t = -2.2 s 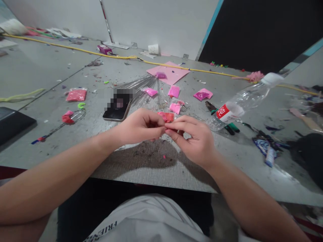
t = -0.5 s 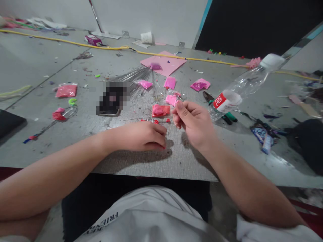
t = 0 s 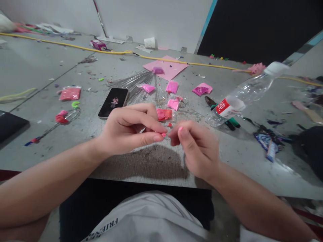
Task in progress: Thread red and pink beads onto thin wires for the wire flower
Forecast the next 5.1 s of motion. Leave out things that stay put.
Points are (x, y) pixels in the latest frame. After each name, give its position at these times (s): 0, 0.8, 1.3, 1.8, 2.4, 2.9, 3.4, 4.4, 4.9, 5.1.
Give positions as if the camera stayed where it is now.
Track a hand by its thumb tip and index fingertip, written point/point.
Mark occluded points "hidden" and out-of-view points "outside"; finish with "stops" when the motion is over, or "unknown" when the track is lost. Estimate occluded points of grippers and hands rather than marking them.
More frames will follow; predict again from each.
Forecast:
small pink clay rose: (164, 134) (166, 141) (167, 140) (167, 138) (167, 138) (168, 137) (168, 138) (168, 143) (168, 163) (166, 160)
tiny pink clay petal: (180, 128) (173, 140) (172, 140) (171, 139) (171, 138) hidden hidden hidden hidden hidden
left hand: (166, 142)/(169, 137) (169, 149)/(172, 144) (169, 147)/(173, 141) (168, 146)/(175, 138) (169, 146)/(175, 139) (169, 143)/(175, 139) (168, 145)/(175, 140) (170, 152)/(184, 147) (168, 163)/(172, 168) (164, 152)/(157, 157)
right hand: (178, 132)/(171, 143) (171, 145)/(163, 147) (170, 144)/(164, 146) (171, 144)/(164, 146) (170, 143)/(165, 146) (170, 141)/(166, 146) (170, 141)/(165, 144) (167, 148)/(165, 149) (194, 116)/(180, 127) (184, 110)/(178, 123)

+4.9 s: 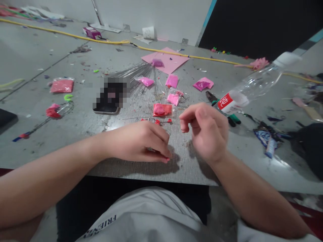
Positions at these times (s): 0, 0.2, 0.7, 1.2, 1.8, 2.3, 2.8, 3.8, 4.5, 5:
small pink clay rose: (168, 160) (165, 157) (162, 151) stops
tiny pink clay petal: hidden hidden hidden hidden hidden hidden hidden (160, 115) (164, 124) (179, 114)
left hand: (168, 160)/(172, 165) (163, 149)/(156, 153) (161, 133)/(162, 132) (161, 113)/(162, 109) (161, 120)/(166, 112) (165, 113)/(163, 109) (161, 112)/(160, 108) (167, 121)/(164, 128) (165, 129)/(162, 133) (165, 132)/(166, 133)
right hand: (198, 110)/(181, 123) (187, 104)/(178, 119) (174, 109)/(175, 117) (173, 112)/(172, 114) (168, 117)/(165, 119) (181, 107)/(180, 115) (170, 118)/(171, 119) (169, 128)/(155, 119) (166, 129)/(164, 127) (176, 116)/(174, 113)

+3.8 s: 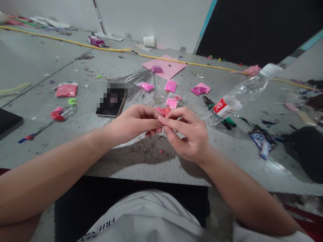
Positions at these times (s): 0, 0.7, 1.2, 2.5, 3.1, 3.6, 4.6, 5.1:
small pink clay rose: (160, 152) (160, 152) (160, 152) hidden hidden (166, 128) stops
tiny pink clay petal: (159, 118) (163, 126) (176, 117) (175, 118) (175, 118) (187, 113) (174, 141) (173, 142)
left hand: (166, 123)/(163, 130) (164, 130)/(161, 135) (164, 133)/(165, 135) (160, 151)/(168, 155) (162, 152)/(164, 156) (166, 134)/(167, 132) (165, 134)/(165, 130) (167, 135)/(161, 132)
right hand: (167, 129)/(154, 121) (165, 131)/(163, 128) (174, 119)/(172, 116) (173, 119)/(171, 120) (173, 120)/(171, 120) (185, 113)/(183, 115) (172, 145)/(165, 138) (172, 146)/(165, 139)

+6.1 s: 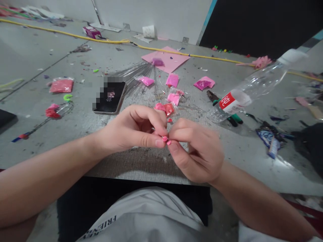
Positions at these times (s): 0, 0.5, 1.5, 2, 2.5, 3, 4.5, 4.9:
left hand: (169, 149)/(160, 143) (171, 151)/(161, 145) (171, 153)/(162, 147) (171, 153)/(159, 148) (170, 152)/(161, 147) (170, 151)/(168, 147) (165, 149)/(170, 147) (162, 144)/(162, 147)
right hand: (170, 145)/(169, 151) (170, 145)/(167, 149) (169, 146)/(165, 149) (168, 144)/(164, 149) (168, 146)/(165, 152) (167, 147)/(167, 156) (178, 136)/(172, 146) (182, 113)/(176, 130)

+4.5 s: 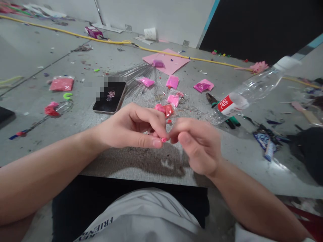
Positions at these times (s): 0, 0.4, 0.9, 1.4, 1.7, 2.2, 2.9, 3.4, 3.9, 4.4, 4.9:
pink-red clay lump: (160, 108) (160, 108) (160, 108) (160, 113) (159, 114) (161, 115) (159, 116) (160, 113) (157, 108) (146, 105) hidden
left hand: (164, 149)/(170, 147) (161, 145)/(160, 148) (161, 131)/(163, 130) (160, 115)/(164, 112) (165, 118)/(171, 109) (161, 121)/(173, 108) (161, 121)/(167, 116) (163, 117)/(165, 111) (161, 113)/(160, 109) (160, 108)/(159, 102) (167, 123)/(165, 130)
right hand: (177, 137)/(171, 147) (181, 115)/(175, 131) (184, 109)/(180, 114) (176, 112)/(173, 113) (172, 117)/(168, 114) (170, 119)/(166, 115) (169, 118)/(167, 120) (178, 109)/(177, 119) (169, 118)/(172, 123) (168, 118)/(170, 122) (165, 125)/(159, 124)

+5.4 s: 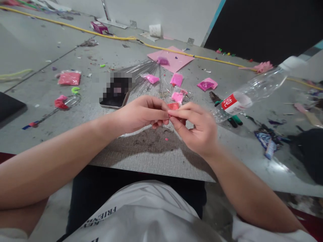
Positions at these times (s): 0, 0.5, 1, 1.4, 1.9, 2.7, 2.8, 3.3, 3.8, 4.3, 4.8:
small pink clay rose: (167, 139) (167, 139) (167, 139) (167, 139) (169, 135) (176, 122) (176, 124) (175, 125) (175, 127) (173, 131) (173, 131)
tiny pink clay petal: (169, 112) (171, 114) (173, 116) hidden hidden (189, 115) (186, 120) (185, 132) stops
left hand: (170, 117)/(170, 121) (170, 121)/(169, 124) (171, 116)/(172, 119) (164, 138)/(166, 142) (163, 140)/(163, 143) (175, 129)/(178, 128) (174, 131)/(180, 128) (175, 132)/(176, 128) (176, 135)/(173, 132) (177, 139)/(169, 134) (178, 140)/(171, 134)
right hand: (173, 119)/(165, 116) (172, 121)/(171, 118) (173, 118)/(176, 112) (180, 111)/(184, 111) (178, 113)/(183, 113) (186, 116)/(184, 122) (184, 122)/(181, 126) (182, 137)/(179, 140) (180, 138)/(179, 140) (181, 138)/(179, 140) (180, 135)/(180, 138)

